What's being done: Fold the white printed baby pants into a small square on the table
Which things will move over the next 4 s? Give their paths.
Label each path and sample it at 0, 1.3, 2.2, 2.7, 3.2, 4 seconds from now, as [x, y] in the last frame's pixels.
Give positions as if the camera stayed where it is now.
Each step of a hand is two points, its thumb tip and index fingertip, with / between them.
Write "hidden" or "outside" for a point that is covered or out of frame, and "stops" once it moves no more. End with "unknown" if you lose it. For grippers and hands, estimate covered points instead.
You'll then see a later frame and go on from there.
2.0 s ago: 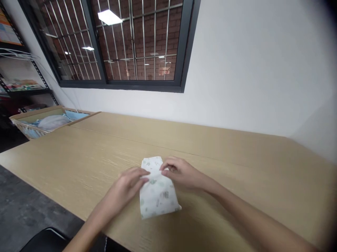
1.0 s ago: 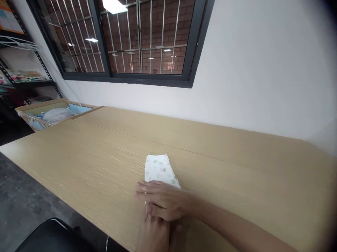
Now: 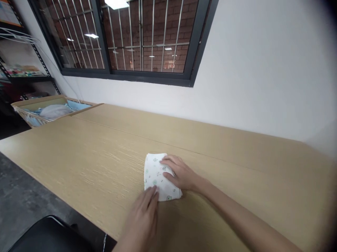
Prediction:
white printed baby pants: [160, 178] [161, 162] [161, 163] [160, 162] [163, 165] [162, 167]
left hand: [154, 207]/[160, 194] [151, 160]/[153, 152] [164, 174]/[155, 157] [151, 171]/[155, 159] [158, 163]/[154, 156] [177, 203]/[178, 187]
right hand: [164, 174]/[158, 163] [168, 154]/[167, 147] [163, 163]/[162, 152] [169, 172]/[163, 154] [170, 151]/[171, 145] [161, 171]/[152, 166]

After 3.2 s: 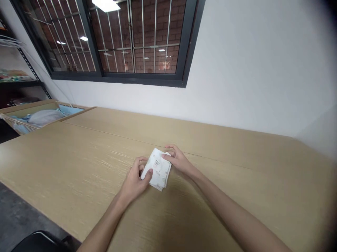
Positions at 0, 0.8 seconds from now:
left hand: [151, 167]/[147, 160] [172, 209]/[173, 191]
right hand: [163, 153]/[165, 147] [155, 176]/[145, 170]

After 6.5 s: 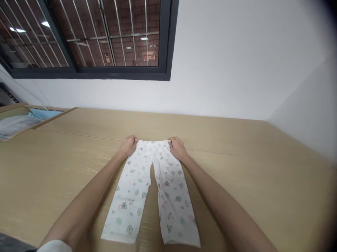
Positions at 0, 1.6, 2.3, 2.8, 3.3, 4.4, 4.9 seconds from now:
white printed baby pants: [151, 181] [133, 189] [131, 183] [135, 187] [150, 188] [150, 190] [152, 167]
left hand: [139, 140]/[137, 141] [107, 227]/[106, 238] unknown
right hand: [170, 142]/[167, 142] [139, 139]/[139, 134] [109, 233]/[100, 215] [134, 150]/[133, 141] [143, 156]/[137, 145] [169, 222]/[162, 226] [157, 148]/[155, 144]

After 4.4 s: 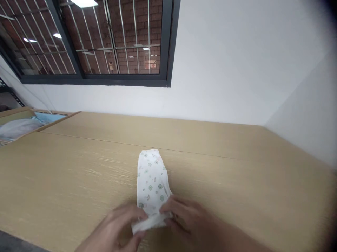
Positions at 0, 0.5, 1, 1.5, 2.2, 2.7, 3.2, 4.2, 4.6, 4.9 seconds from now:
white printed baby pants: [152, 189] [153, 170] [152, 166] [151, 167] [153, 170] [153, 164] [151, 156] stops
left hand: [140, 232]/[145, 218] [144, 150]/[147, 151] [160, 204]/[158, 186] [160, 212]/[153, 191] [144, 195]/[151, 190] [145, 170]/[143, 174] [144, 157]/[141, 153] [154, 167]/[146, 152] [152, 166]/[148, 152] [147, 164]/[147, 151]
right hand: [170, 219]/[164, 223] [158, 150]/[156, 147] [141, 183]/[132, 172] [141, 187]/[133, 177] [155, 157]/[152, 148] [164, 182]/[158, 174] [157, 150]/[159, 153] [153, 159]/[154, 148] [154, 160]/[152, 150] [159, 161]/[153, 150]

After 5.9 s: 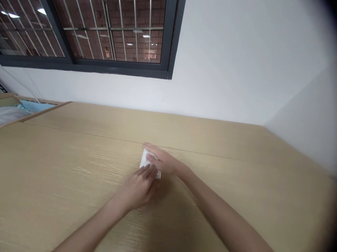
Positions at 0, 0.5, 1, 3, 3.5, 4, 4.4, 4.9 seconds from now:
white printed baby pants: [151, 164] [149, 164] [151, 164] outside outside [135, 232] [146, 190] [146, 181]
left hand: [156, 183]/[159, 173] [157, 187]/[159, 174] [141, 158]/[138, 165] unknown
right hand: [147, 156]/[141, 146] [150, 161]/[143, 155] [159, 149]/[158, 142] outside outside [170, 165]/[165, 160] [168, 145]/[165, 145] [165, 142]/[163, 142]

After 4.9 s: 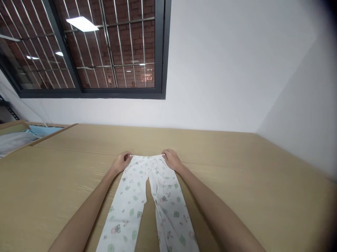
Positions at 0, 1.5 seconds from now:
white printed baby pants: [148, 198] [147, 190]

